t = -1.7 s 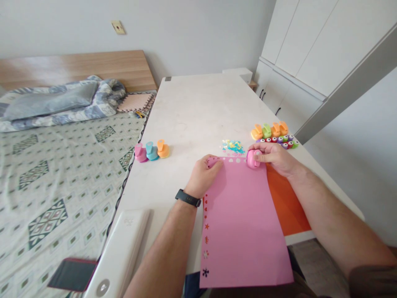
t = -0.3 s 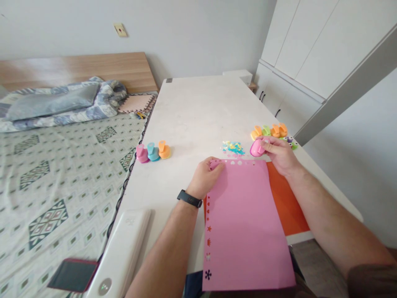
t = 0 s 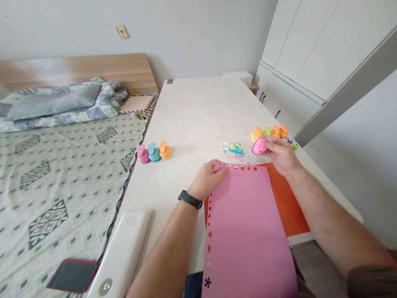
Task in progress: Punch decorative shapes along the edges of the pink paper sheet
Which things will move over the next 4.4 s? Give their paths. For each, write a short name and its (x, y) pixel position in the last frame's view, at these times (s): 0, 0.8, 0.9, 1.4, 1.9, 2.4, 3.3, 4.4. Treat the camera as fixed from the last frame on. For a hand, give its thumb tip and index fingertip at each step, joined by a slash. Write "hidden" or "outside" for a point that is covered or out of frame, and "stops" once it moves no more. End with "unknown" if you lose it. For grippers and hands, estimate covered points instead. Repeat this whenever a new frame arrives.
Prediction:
pink paper sheet: (246, 225) (246, 231) (246, 231) (243, 231) (245, 234) (245, 234) (242, 233) (242, 226)
pink craft punch: (259, 147) (253, 149) (253, 150) (199, 147) (175, 150) stops
orange craft punch: (257, 133) (257, 133) (257, 133) (257, 133) (257, 133) (257, 133) (257, 137) (254, 147)
left hand: (229, 168)/(227, 170) (229, 173)/(228, 175) (229, 173)/(228, 175) (227, 175)/(225, 177) (228, 173)/(232, 163) (228, 172)/(233, 166) (226, 173)/(225, 175) (226, 168)/(224, 170)
right hand: (263, 141)/(263, 148) (259, 141)/(260, 151) (259, 141)/(259, 151) (190, 138)/(199, 140) (164, 147)/(172, 151) (166, 142)/(176, 141) (256, 130)/(260, 129) (260, 144)/(262, 140)

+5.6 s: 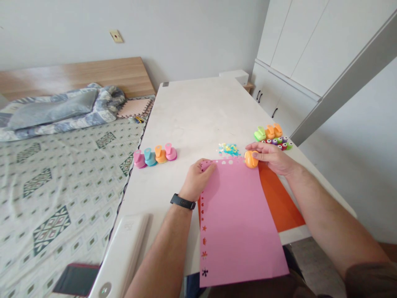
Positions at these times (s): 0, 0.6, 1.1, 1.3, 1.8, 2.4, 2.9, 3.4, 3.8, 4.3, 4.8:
orange craft punch: (251, 159) (251, 159) (251, 159) (251, 160) (251, 160) (251, 160) (251, 161) (251, 162) (253, 154) (256, 147) (251, 144)
right hand: (252, 154)/(247, 149) (253, 153)/(247, 149) (252, 155)/(249, 150) (252, 155)/(250, 150) (251, 155)/(251, 150) (251, 156)/(257, 151) (251, 157)/(264, 152) (250, 158)/(260, 152) (255, 147)/(262, 146) (261, 141)/(267, 142) (254, 148)/(260, 140)

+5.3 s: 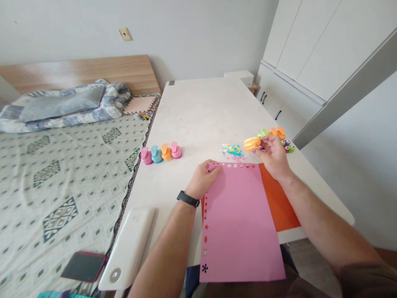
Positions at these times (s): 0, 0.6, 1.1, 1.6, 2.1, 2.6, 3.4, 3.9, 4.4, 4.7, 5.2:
orange craft punch: (252, 144) (250, 149) (252, 149) (255, 149) (247, 150) (245, 148) (245, 147) (246, 148) (248, 148) (250, 148) (246, 148)
right hand: (252, 151)/(260, 141) (258, 143)/(254, 145) (259, 142)/(254, 148) (260, 144)/(251, 151) (255, 144)/(250, 146) (252, 144)/(248, 146) (252, 143)/(248, 145) (254, 142)/(247, 146) (254, 143)/(246, 150) stops

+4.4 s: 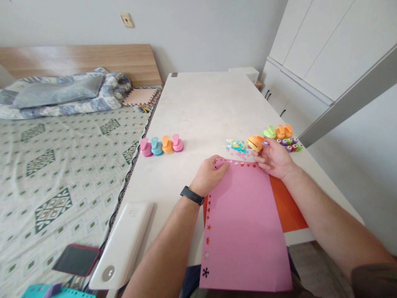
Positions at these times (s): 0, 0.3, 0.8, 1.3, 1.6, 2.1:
right hand: (262, 138)/(253, 146) (263, 138)/(253, 146) (262, 138)/(254, 145) (256, 141)/(250, 145) (253, 144)/(252, 148) (257, 141)/(253, 146)

